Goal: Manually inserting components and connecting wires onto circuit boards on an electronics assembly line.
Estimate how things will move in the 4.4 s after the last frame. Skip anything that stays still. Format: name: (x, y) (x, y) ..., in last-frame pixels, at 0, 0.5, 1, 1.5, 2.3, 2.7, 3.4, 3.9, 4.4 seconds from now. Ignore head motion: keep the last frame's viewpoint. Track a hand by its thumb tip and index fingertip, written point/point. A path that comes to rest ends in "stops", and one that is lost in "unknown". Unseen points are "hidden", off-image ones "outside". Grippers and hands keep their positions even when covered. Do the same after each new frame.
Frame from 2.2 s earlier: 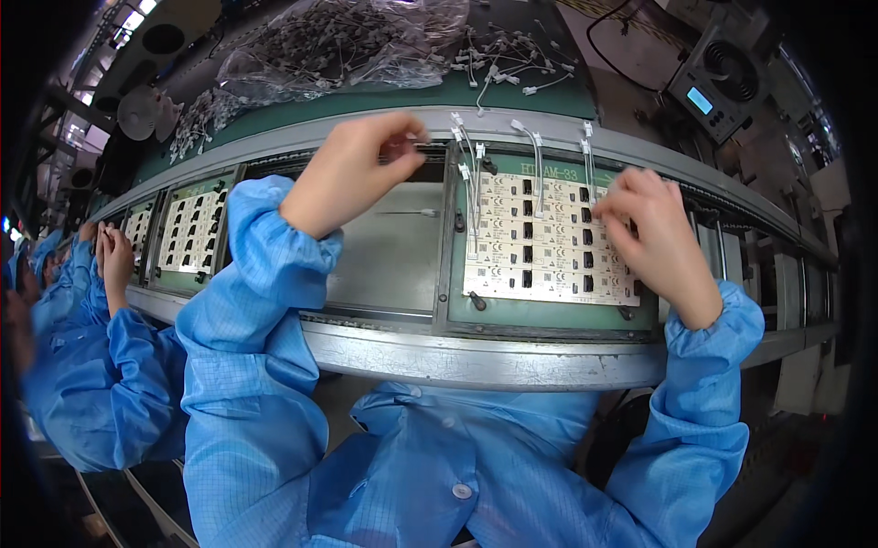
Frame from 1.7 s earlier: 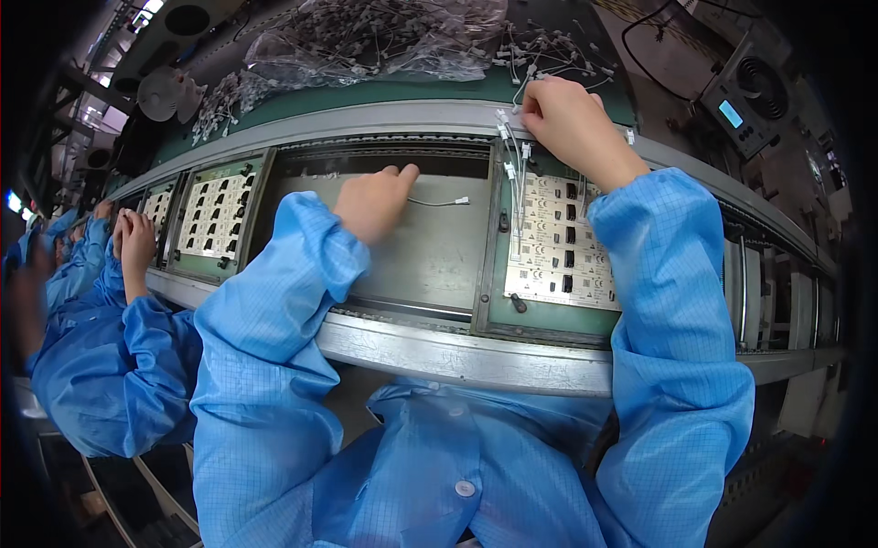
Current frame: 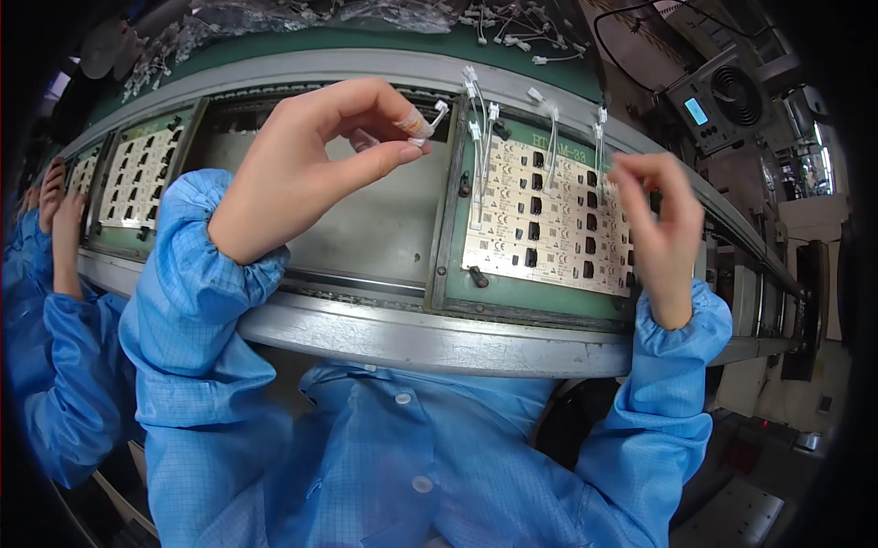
grey wire with white connector: (431, 125) (481, 154) (479, 146) (495, 182) (494, 201) (492, 202) (498, 210) (492, 205) (492, 205)
grey wire with white connector: hidden hidden hidden hidden hidden hidden (502, 19) (523, 82) (588, 21)
left hand: (414, 153)/(414, 137) (433, 197)/(461, 181) (430, 185)/(455, 172) (465, 254)/(480, 246) (451, 259)/(468, 249) (453, 256)/(471, 247) (440, 249)/(473, 244) (400, 8)/outside (409, 11)/(414, 6)
right hand: (612, 184)/(610, 172) (571, 215)/(571, 207) (570, 221)/(572, 212) (574, 191)/(564, 184) (496, 46)/(488, 46) (506, 28)/(494, 26) (498, 1)/(490, 6) (518, 71)/(519, 72) (627, 59)/(614, 46)

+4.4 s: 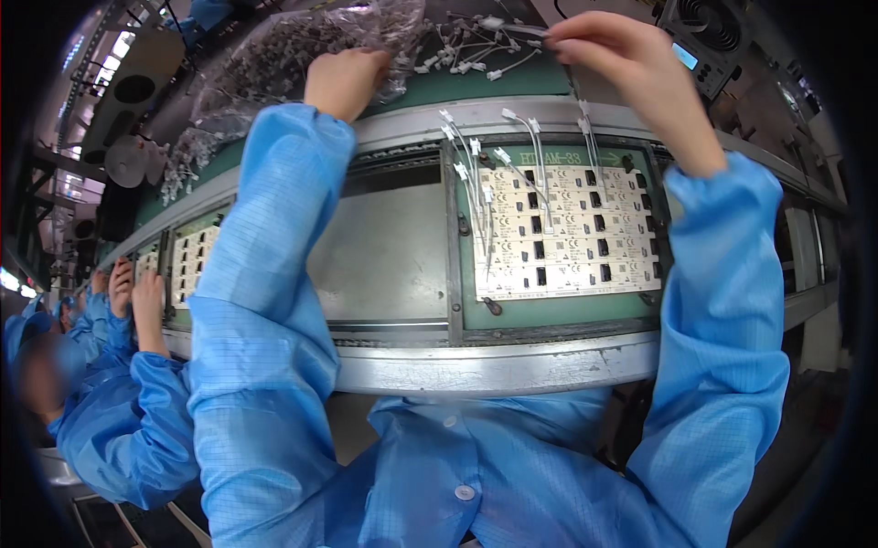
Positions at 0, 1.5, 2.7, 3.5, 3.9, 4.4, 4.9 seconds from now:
grey wire with white connector: (521, 29) (596, 182) stops
grey wire with white connector: hidden (551, 189) (555, 216) (549, 209) stops
grey wire with white connector: hidden hidden (512, 41) (612, 93) (674, 146) (710, 188) (654, 244)
left hand: (381, 71)/(384, 64) (500, 192)/(504, 173) (537, 271)/(554, 259) (535, 269)/(544, 257) (434, 100)/(445, 88) (364, 55)/(377, 37) (344, 68)/(350, 58)
right hand: (574, 50)/(560, 41) (621, 228)/(625, 226) (555, 49)/(555, 41) (646, 103)/(648, 91) (705, 176)/(695, 157) (726, 237)/(722, 217) (662, 248)/(658, 236)

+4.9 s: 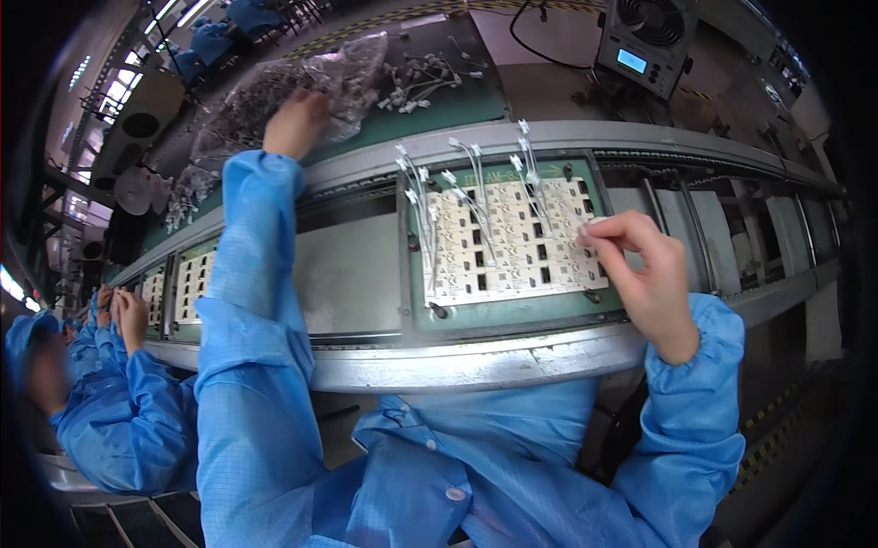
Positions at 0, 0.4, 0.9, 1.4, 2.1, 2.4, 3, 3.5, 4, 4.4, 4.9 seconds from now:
grey wire with white connector: (584, 237) (542, 210) (542, 215) (542, 208) hidden hidden (544, 214) stops
grey wire with white connector: hidden (375, 92) (463, 250) (475, 272) (475, 232) (484, 246) (492, 239) (499, 236) (502, 236) (505, 232) (488, 235)
grey wire with white connector: hidden hidden hidden hidden hidden hidden (441, 77) (539, 89) (560, 104) (570, 109) (584, 166)
left hand: (316, 114)/(321, 105) (370, 130)/(365, 90) (467, 254)/(471, 235) (472, 289)/(480, 273) (499, 288)/(500, 282) (489, 292)/(496, 282) (486, 299)/(493, 287) (478, 294)/(487, 278) (476, 294)/(483, 281) (478, 299)/(486, 286) (480, 311)/(489, 293)
right hand: (598, 241)/(593, 231) (564, 256)/(564, 248) (566, 267)/(567, 263) (564, 257)/(560, 251) (473, 79)/(470, 69) (458, 87)/(446, 79) (459, 70)/(453, 61) (568, 90)/(564, 86) (581, 100)/(578, 100) (587, 105)/(583, 104) (608, 206)/(605, 194)

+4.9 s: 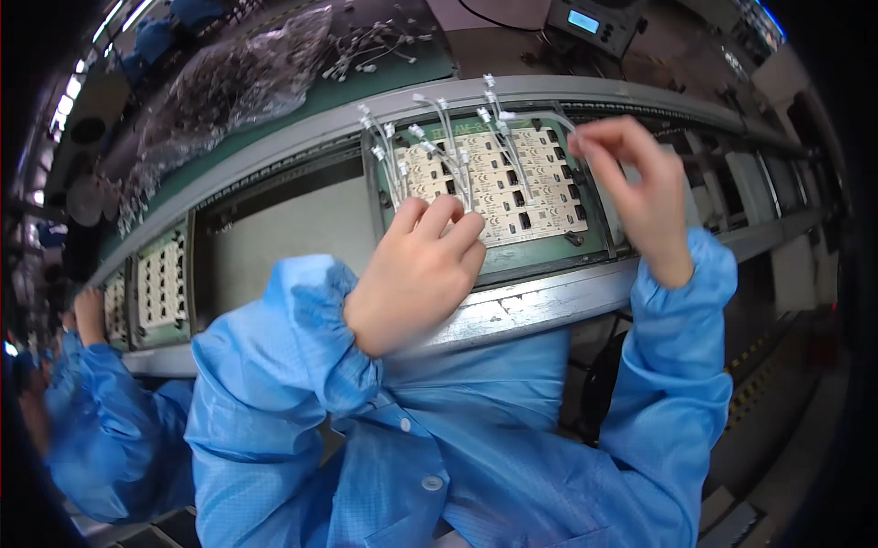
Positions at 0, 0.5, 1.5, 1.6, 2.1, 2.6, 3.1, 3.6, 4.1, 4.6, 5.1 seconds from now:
green carrier with circuit board panel: (486, 192) (486, 192) (486, 192) (486, 192) (486, 192) (462, 194) (405, 209) stops
grey wire with white connector: (466, 182) (455, 188) (429, 201) (429, 201) (429, 201) hidden hidden hidden hidden hidden hidden
grey wire with white connector: (551, 116) (531, 175) (539, 175) (541, 177) (540, 175) hidden hidden hidden hidden hidden hidden
left hand: (460, 265)/(469, 245) (456, 240)/(455, 220) (379, 226)/(383, 203) (382, 231)/(384, 208) (381, 224)/(379, 207) (398, 165)/(373, 145) (424, 128)/(388, 109) (415, 127)/(422, 109) (418, 127)/(430, 118) (358, 108)/(323, 115) (355, 117)/(361, 107)
right hand: (583, 149)/(578, 138) (554, 220)/(553, 211) (559, 226)/(552, 221) (561, 223)/(554, 220) (609, 189)/(596, 155) (608, 181)/(600, 123) (433, 78)/(408, 63) (482, 114)/(483, 109) (481, 107)/(479, 96) (474, 98)/(447, 92) (399, 134)/(414, 123)

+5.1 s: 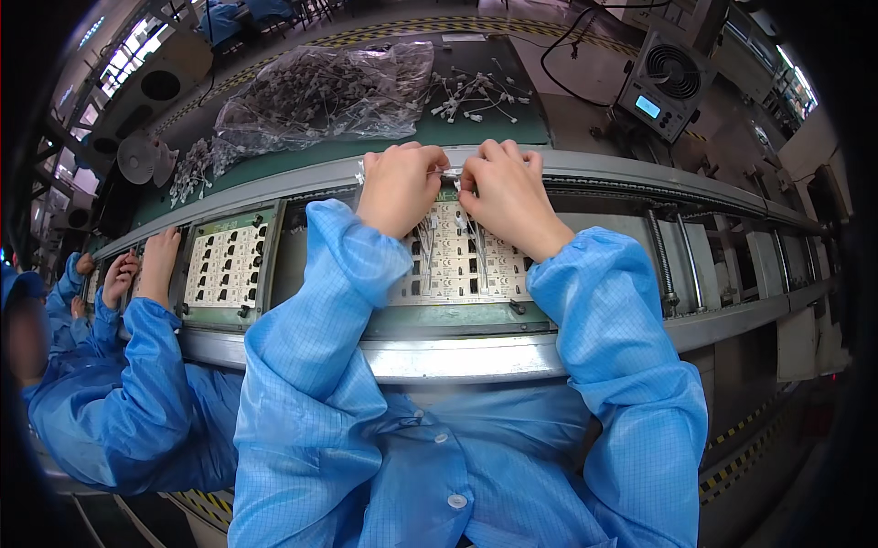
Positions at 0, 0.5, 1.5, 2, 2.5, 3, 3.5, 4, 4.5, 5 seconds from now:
left hand: (431, 174)/(436, 166) (435, 176)/(438, 165) (368, 155)/(351, 156) (365, 173)/(359, 164) (374, 173)/(371, 167) (374, 177)/(375, 170) (382, 185)/(387, 176) (386, 184)/(397, 176) (390, 183)/(397, 173) (380, 187)/(379, 175)
right hand: (461, 194)/(473, 188) (471, 188)/(485, 184) (461, 187)/(465, 181) (403, 183)/(409, 175) (393, 194)/(395, 178) (411, 195)/(377, 179) (397, 198)/(410, 187) (427, 196)/(433, 187) (421, 197)/(427, 189) (437, 162)/(443, 157)

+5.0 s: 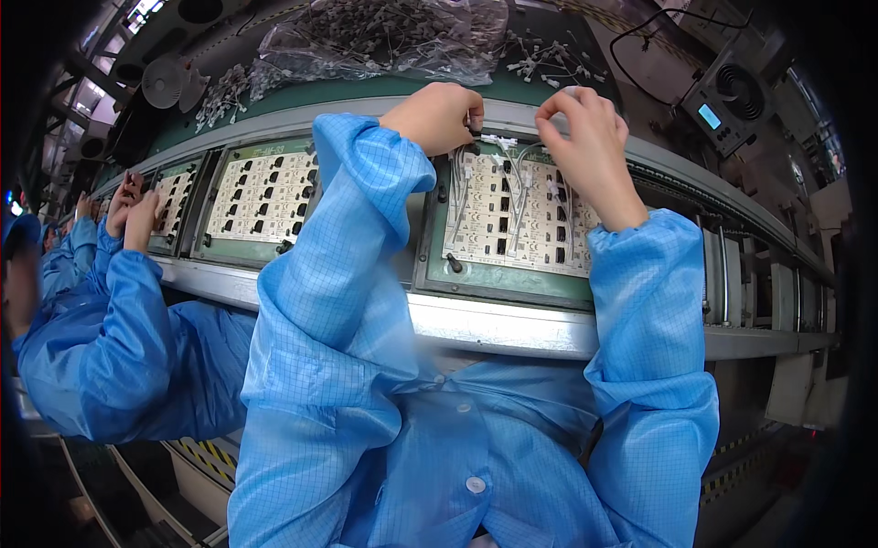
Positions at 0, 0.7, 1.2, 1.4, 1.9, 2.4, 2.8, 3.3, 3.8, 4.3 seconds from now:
green carrier with circuit board panel: (527, 214) (526, 208) (598, 224) (706, 254) (787, 281) (805, 284) (819, 309) stops
green carrier with circuit board panel: (263, 196) (263, 196) (263, 196) (263, 196) (263, 196) (263, 196) (263, 196) (251, 206) (355, 206) (515, 216)
left hand: (469, 137)/(467, 124) (442, 82)/(450, 78) (432, 77)/(437, 74) (434, 83)/(439, 79) (406, 88)/(414, 81) (325, 115)/(332, 102) (501, 233)/(484, 225) (414, 252)/(389, 262) (546, 318)/(528, 297) (616, 324)/(616, 300)
right hand: (541, 125)/(545, 121) (424, 248)/(422, 234) (488, 240)/(497, 237) (636, 263)/(637, 263) (762, 295)/(759, 289) (785, 298)/(786, 279) (748, 216)/(745, 198) (586, 156)/(573, 151) (608, 150)/(598, 145) (627, 147)/(621, 143)

